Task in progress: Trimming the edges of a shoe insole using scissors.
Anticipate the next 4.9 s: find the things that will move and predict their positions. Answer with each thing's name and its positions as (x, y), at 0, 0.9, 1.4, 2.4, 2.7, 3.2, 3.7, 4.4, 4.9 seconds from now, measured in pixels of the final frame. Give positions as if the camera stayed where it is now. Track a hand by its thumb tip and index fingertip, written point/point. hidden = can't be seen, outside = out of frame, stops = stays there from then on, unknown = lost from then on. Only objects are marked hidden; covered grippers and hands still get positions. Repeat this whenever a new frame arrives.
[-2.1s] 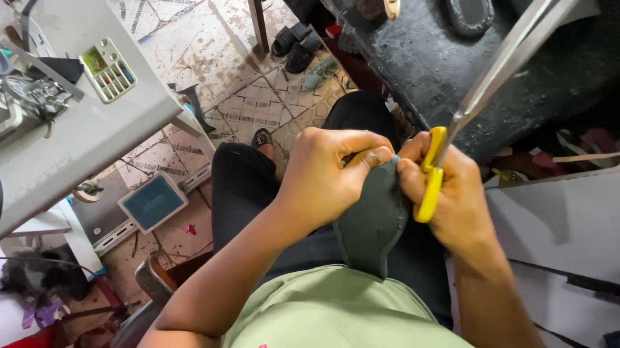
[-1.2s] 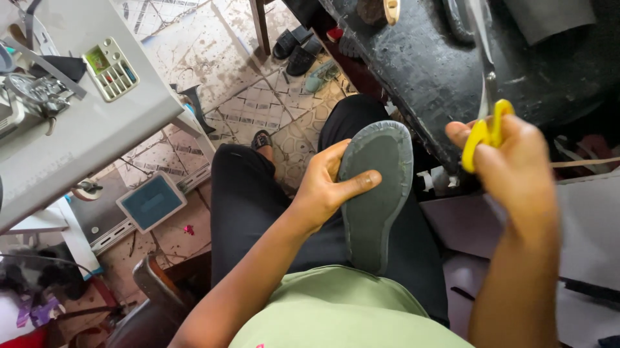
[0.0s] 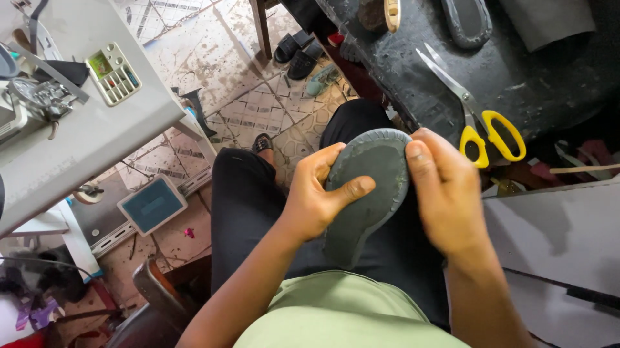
dark grey shoe insole: (366, 197) (363, 207) (372, 205) (375, 198) (373, 198) (375, 201) (354, 176) (364, 158) (359, 158)
left hand: (373, 183)/(372, 163) (359, 179)/(415, 155) (352, 157)/(350, 141) (355, 149)/(365, 142) (366, 172)/(363, 159) (368, 185)/(363, 168) (342, 159)/(329, 142) (324, 136)/(327, 115) (314, 134)/(338, 129)
right hand: (412, 145)/(399, 166) (380, 170)/(401, 140) (408, 145)/(409, 138) (409, 134)/(414, 120) (409, 136)/(412, 125) (415, 143)/(417, 130) (373, 168)/(383, 141) (353, 193)/(359, 156) (403, 164)/(331, 163)

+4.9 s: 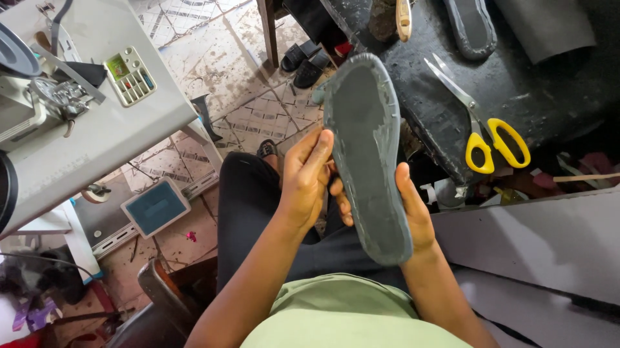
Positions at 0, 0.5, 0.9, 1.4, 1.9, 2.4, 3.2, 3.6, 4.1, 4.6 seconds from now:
dark grey shoe insole: (368, 158) (365, 148) (367, 147) (367, 149) (365, 154) (373, 172) (369, 177) (372, 172) (366, 169) (364, 168)
left hand: (326, 134)/(348, 130) (331, 138)/(344, 138) (325, 133)/(348, 133) (314, 128)/(338, 135) (315, 135)/(336, 143) (310, 154)/(335, 156) (301, 149)/(320, 169) (319, 155)/(323, 168) (329, 155)/(335, 155) (311, 142)/(330, 156)
right hand: (411, 164)/(341, 163) (401, 164)/(342, 168) (401, 166)/(343, 168) (400, 168)/(345, 172) (400, 172)/(345, 179) (412, 211)/(348, 214) (405, 223)/(346, 219) (419, 211)/(343, 204) (411, 193)/(340, 195) (406, 187)/(339, 183)

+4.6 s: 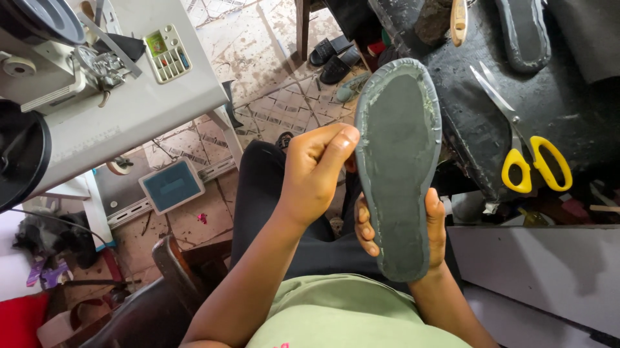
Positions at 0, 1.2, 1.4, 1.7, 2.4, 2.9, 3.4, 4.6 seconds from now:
dark grey shoe insole: (399, 166) (395, 167) (393, 166) (388, 167) (394, 155) (383, 156) (340, 129) (353, 127)
left hand: (351, 134)/(367, 150) (367, 152)/(375, 150) (347, 147)/(369, 152) (353, 150)/(361, 151) (334, 122)/(364, 122) (364, 114)/(376, 129) (306, 86)/(339, 85) (302, 82)/(379, 79)
right hand: (440, 190)/(368, 179) (434, 179)/(369, 176) (430, 178)/(362, 176) (427, 184)/(361, 183) (429, 165)/(372, 158) (413, 168)/(365, 169) (390, 228)/(417, 192) (381, 117)/(390, 102)

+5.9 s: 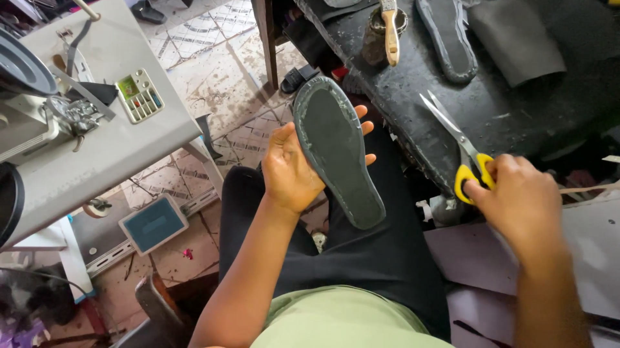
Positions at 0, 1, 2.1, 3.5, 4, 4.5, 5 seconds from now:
dark grey shoe insole: (337, 152) (328, 142) (340, 142) (322, 141) (322, 137) (324, 128) (322, 134)
yellow-handled scissors: (464, 143) (434, 174) (353, 195) (350, 194) (353, 187) (355, 188) (372, 178)
left hand: (289, 122)/(339, 99) (247, 100)/(304, 81) (300, 173)/(309, 154) (293, 173)/(300, 148) (297, 165)/(302, 141) stops
right hand: (471, 179)/(494, 164) (394, 208)/(395, 199) (347, 246)/(376, 231) (362, 237)/(390, 238) (360, 227)/(393, 225) (361, 229)/(394, 226) (364, 234)/(383, 222)

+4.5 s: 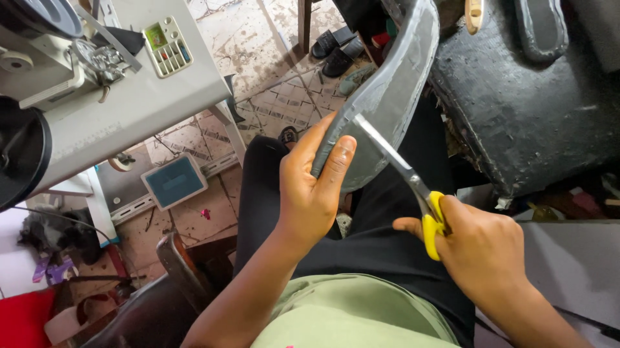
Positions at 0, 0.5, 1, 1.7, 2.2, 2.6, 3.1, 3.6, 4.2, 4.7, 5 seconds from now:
dark grey shoe insole: (386, 104) (387, 112) (387, 118) (387, 117) (393, 110) (391, 111) (394, 117) (391, 112) (387, 114) (389, 101) (388, 108)
yellow-handled scissors: (414, 179) (439, 170) (423, 182) (422, 175) (431, 177) (434, 178) (425, 179) (428, 184) (437, 170) (433, 159) (433, 164)
left hand: (350, 142)/(351, 115) (351, 146)/(355, 115) (353, 155)/(360, 119) (357, 145)/(361, 118) (362, 142)/(368, 110) (361, 149)/(364, 117) (362, 155)/(369, 119) (358, 154)/(363, 120) (358, 147)/(356, 116) (357, 136)/(360, 106) (354, 138)/(359, 112)
right hand: (404, 223)/(443, 223) (409, 229)/(429, 218) (416, 221)/(451, 220) (419, 207)/(458, 223) (421, 232)/(464, 222) (418, 228)/(460, 219) (416, 217)/(453, 217) (416, 221)/(457, 229) (437, 209)/(482, 213) (422, 201)/(470, 201) (426, 210)/(475, 190)

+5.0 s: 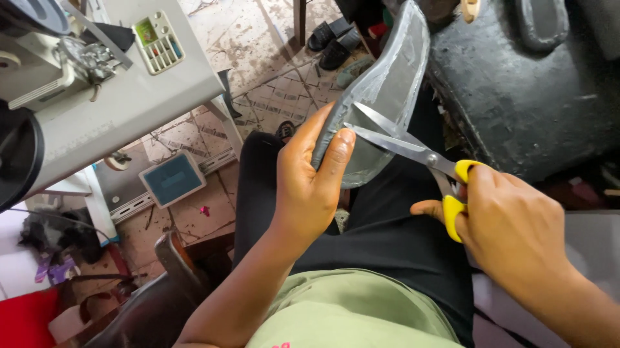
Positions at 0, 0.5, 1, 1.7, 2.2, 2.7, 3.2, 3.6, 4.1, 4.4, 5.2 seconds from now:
dark grey shoe insole: (384, 102) (386, 108) (389, 107) (392, 107) (398, 109) (398, 106) (393, 106) (396, 106) (397, 123) (384, 117) (399, 121)
yellow-handled scissors: (431, 159) (436, 170) (437, 179) (437, 184) (431, 185) (442, 180) (433, 184) (435, 182) (435, 177) (428, 190) (428, 191)
left hand: (350, 132)/(354, 105) (354, 142)/(358, 111) (353, 146)/(358, 111) (359, 152)/(361, 116) (357, 151)/(361, 115) (357, 151)/(360, 114) (357, 151)/(363, 115) (361, 152)/(364, 116) (363, 159)/(372, 119) (357, 164)/(363, 113) (364, 172)/(372, 120)
right hand: (424, 205)/(473, 184) (459, 221)/(473, 199) (443, 236)/(471, 221) (446, 243)/(475, 233) (438, 244)/(469, 236) (446, 238)/(471, 231) (444, 243)/(467, 230) (442, 240)/(470, 230) (436, 229)/(437, 224) (444, 245)/(458, 233) (446, 250)/(466, 232)

